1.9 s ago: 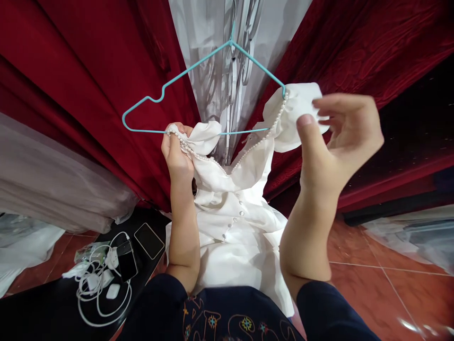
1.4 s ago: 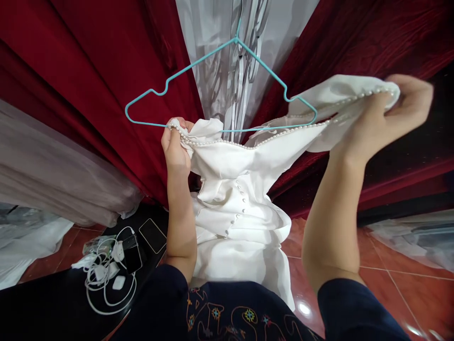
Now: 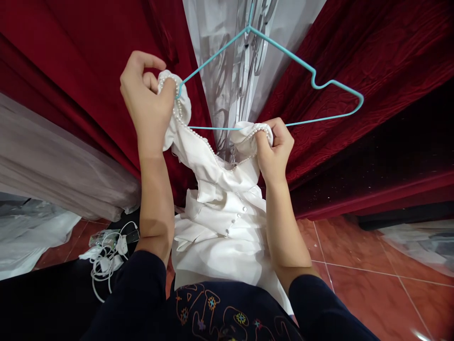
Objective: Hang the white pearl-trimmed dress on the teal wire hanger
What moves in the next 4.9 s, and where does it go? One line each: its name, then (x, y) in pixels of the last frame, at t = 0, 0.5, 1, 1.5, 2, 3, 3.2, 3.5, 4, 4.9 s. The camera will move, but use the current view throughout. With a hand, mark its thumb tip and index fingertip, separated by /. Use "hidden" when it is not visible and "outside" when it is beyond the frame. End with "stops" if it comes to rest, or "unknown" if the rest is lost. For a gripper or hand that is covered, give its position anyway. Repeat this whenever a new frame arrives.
teal wire hanger: (248, 83) (252, 83) (246, 80) (242, 82) (241, 83) (250, 83) (242, 82) (236, 81) (237, 82) (242, 84)
white pearl-trimmed dress: (226, 204) (231, 204) (233, 203) (235, 203) (231, 205) (229, 197) (227, 198) (226, 203) (232, 202) (229, 208)
left hand: (169, 77)/(168, 71) (215, 116)/(230, 120) (201, 111)/(210, 128) (203, 113)/(210, 131) (202, 116)/(209, 131) (149, 102)/(156, 93) (140, 118)/(140, 115) (192, 127)/(197, 119) (189, 120)/(198, 127) (202, 128)/(205, 132)
right hand: (259, 129)/(259, 139) (262, 129)/(261, 137) (322, 141)/(335, 133) (332, 64)/(337, 59) unknown

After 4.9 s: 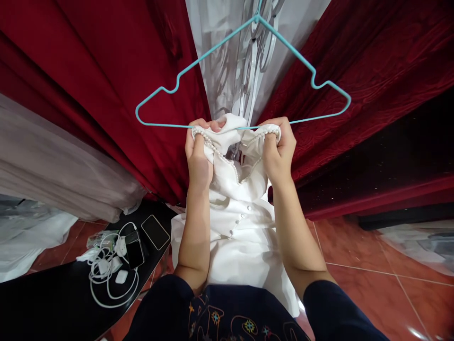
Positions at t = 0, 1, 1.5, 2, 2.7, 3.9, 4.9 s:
white pearl-trimmed dress: (234, 210) (230, 207) (232, 207) (238, 205) (242, 203) (232, 206) (233, 207)
left hand: (206, 126)/(209, 130) (128, 83)/(133, 64) (200, 103)/(200, 85) (209, 118)/(219, 118) (206, 119)/(209, 129) (203, 121)/(208, 131) (186, 120)/(181, 113)
right hand: (270, 131)/(260, 130) (269, 135)/(261, 131) (273, 134)/(264, 130) (272, 135)/(265, 125) (374, 70)/(416, 44) (253, 138)/(241, 127) (251, 138)/(240, 125)

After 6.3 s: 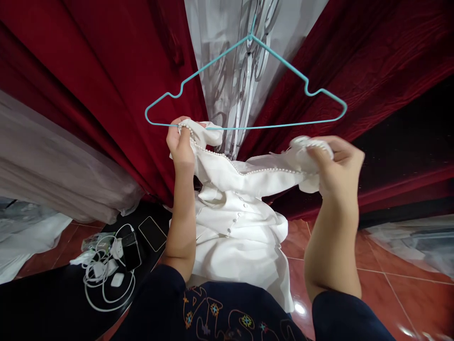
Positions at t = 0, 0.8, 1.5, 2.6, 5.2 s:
left hand: (190, 121)/(185, 122) (171, 148)/(165, 141) (129, 94)/(130, 73) (172, 108)/(173, 107) (205, 118)/(212, 134)
right hand: (305, 150)/(303, 147) (269, 126)/(265, 136) (267, 129)/(263, 135) (267, 129)/(265, 136) (340, 74)/(354, 37)

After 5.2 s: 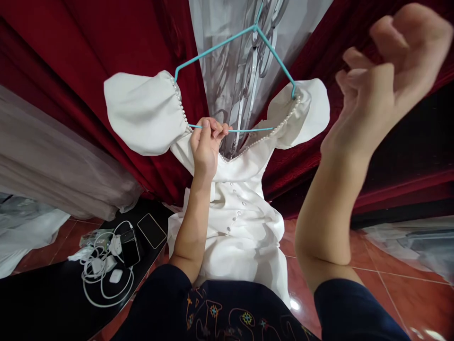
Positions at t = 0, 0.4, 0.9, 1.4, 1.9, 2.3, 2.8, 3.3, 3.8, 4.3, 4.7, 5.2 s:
teal wire hanger: (243, 83) (254, 79) (250, 83) (252, 82) (246, 80) (255, 83) (254, 84) (261, 82) (254, 86) (258, 85) (261, 85) (254, 83)
white pearl-trimmed dress: (234, 204) (235, 202) (229, 202) (232, 200) (229, 203) (242, 204) (237, 203) (237, 208) (227, 211) (227, 207) (233, 206) (238, 201)
left hand: (207, 115)/(214, 132) (214, 113)/(224, 127) (194, 113)/(188, 79) (134, 106)/(132, 103) (213, 127)/(222, 119) (224, 132)/(233, 130) (215, 133)/(229, 131) (225, 141)/(236, 132) (157, 128)/(151, 130) (207, 79)/(197, 77) (239, 128)/(246, 133) (227, 129)/(242, 134)
right hand: (349, 70)/(366, 30) (243, 141)/(238, 128) (244, 139)/(234, 131) (249, 136)/(239, 130) (242, 139)/(234, 128) (292, 120)/(316, 89) (371, 118)/(362, 116) (267, 132)/(260, 129) (258, 133)/(251, 133) (258, 135)/(252, 133) (261, 138)/(253, 133) (366, 119)/(384, 113)

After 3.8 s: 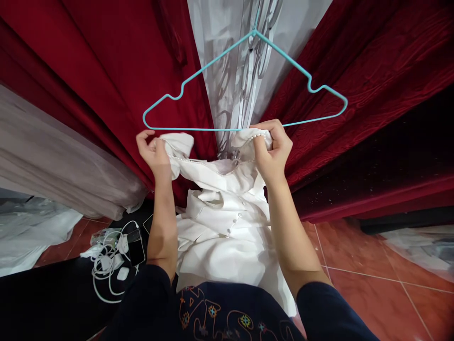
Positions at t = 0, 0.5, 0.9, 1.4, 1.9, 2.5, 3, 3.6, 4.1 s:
white pearl-trimmed dress: (226, 212) (225, 208) (232, 207) (237, 202) (236, 202) (229, 204) (230, 202) (232, 205) (236, 205)
left hand: (157, 131)/(153, 133) (202, 83)/(193, 82) (236, 129)/(244, 134) (225, 131)/(240, 135) (224, 132)/(238, 134) (202, 108)/(193, 77) (123, 118)/(127, 107) (207, 122)/(212, 113) (215, 128)/(223, 129)
right hand: (256, 134)/(249, 134) (256, 136)/(250, 133) (259, 138)/(251, 133) (372, 116)/(391, 109) (312, 73)/(306, 62) (239, 136)/(230, 130) (244, 140)/(232, 134) (239, 138)/(227, 130) (283, 106)/(269, 99)

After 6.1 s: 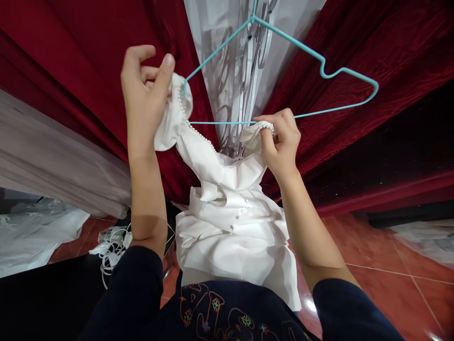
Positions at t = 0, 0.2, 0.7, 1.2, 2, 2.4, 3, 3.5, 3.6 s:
teal wire hanger: (254, 76) (254, 76) (253, 78) (252, 76) (247, 77) (247, 77) (240, 78) (253, 76) (256, 76)
white pearl-trimmed dress: (231, 207) (232, 207) (237, 207) (242, 201) (233, 203) (230, 200) (228, 204) (242, 204) (245, 204)
left hand: (166, 66)/(156, 56) (219, 94)/(223, 96) (231, 127)/(247, 127) (231, 128)/(247, 127) (211, 114)/(223, 109) (154, 95)/(163, 88) (206, 146)/(220, 147) (221, 127)/(227, 130) (223, 126)/(228, 132)
right hand: (264, 128)/(252, 122) (264, 126)/(253, 121) (316, 133)/(322, 116) (355, 48)/(343, 46) (242, 131)/(234, 122) (247, 130)/(237, 126) (244, 132)/(230, 124) (269, 125)/(262, 107) (298, 103)/(323, 61)

